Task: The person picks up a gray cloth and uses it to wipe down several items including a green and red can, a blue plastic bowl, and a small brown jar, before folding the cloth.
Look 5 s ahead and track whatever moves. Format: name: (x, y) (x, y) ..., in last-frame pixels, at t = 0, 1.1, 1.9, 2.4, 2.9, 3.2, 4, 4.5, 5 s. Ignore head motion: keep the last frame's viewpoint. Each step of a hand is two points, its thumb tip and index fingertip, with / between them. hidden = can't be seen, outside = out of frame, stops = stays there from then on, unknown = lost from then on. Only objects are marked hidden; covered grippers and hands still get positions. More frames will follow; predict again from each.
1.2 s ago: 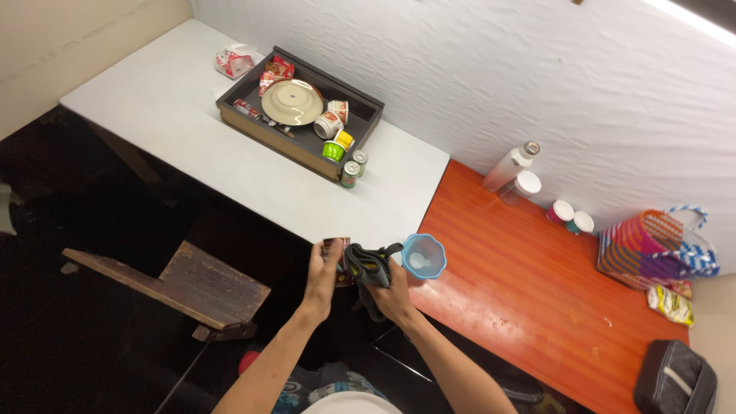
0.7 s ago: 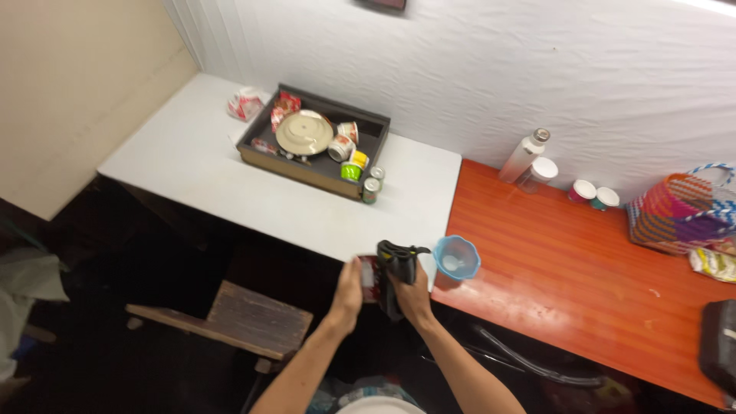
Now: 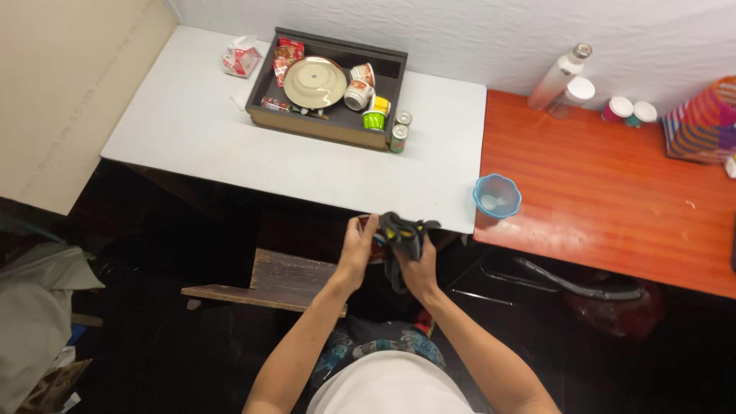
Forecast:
small dark red can with gold lid: (371, 238) (370, 238) (365, 221) (374, 224) (414, 222) (414, 221) (418, 196) (446, 215) (435, 220)
gray cloth with yellow patches: (401, 243) (402, 245) (395, 254) (406, 253) (443, 237) (450, 242) (454, 241) (472, 211) (459, 225)
left hand: (372, 214)/(377, 221) (373, 220)/(377, 223) (357, 203)/(369, 204) (385, 219)/(373, 212) (429, 208)/(413, 202) (415, 202)/(414, 203) (403, 188)/(395, 188) (441, 197)/(434, 193) (429, 194)/(428, 194)
right hand: (395, 242)/(400, 230) (392, 243)/(400, 228) (389, 255)/(396, 241) (398, 254)/(404, 238) (436, 238)/(440, 226) (447, 245)/(450, 229) (453, 241)/(453, 228) (466, 212)/(467, 199) (456, 225)/(459, 211)

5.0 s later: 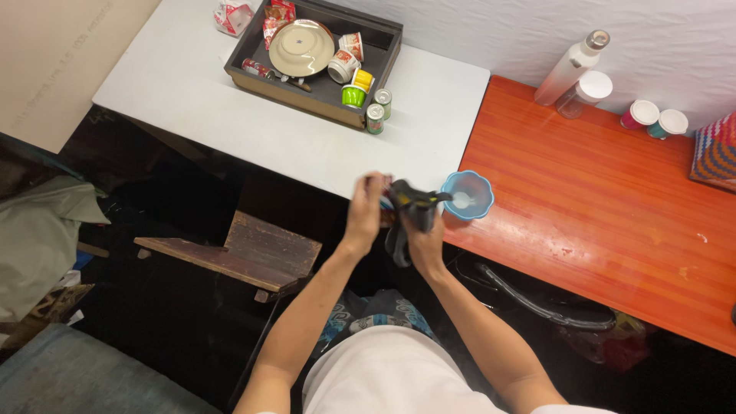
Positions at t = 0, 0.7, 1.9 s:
small dark red can with gold lid: (383, 204) (387, 205) (351, 178)
gray cloth with yellow patches: (411, 213) (438, 207) (382, 200)
left hand: (376, 176)/(383, 174) (399, 231)/(392, 187) (335, 163)/(350, 164)
right hand: (406, 212)/(414, 198) (432, 201)/(435, 186) (378, 202)/(382, 185)

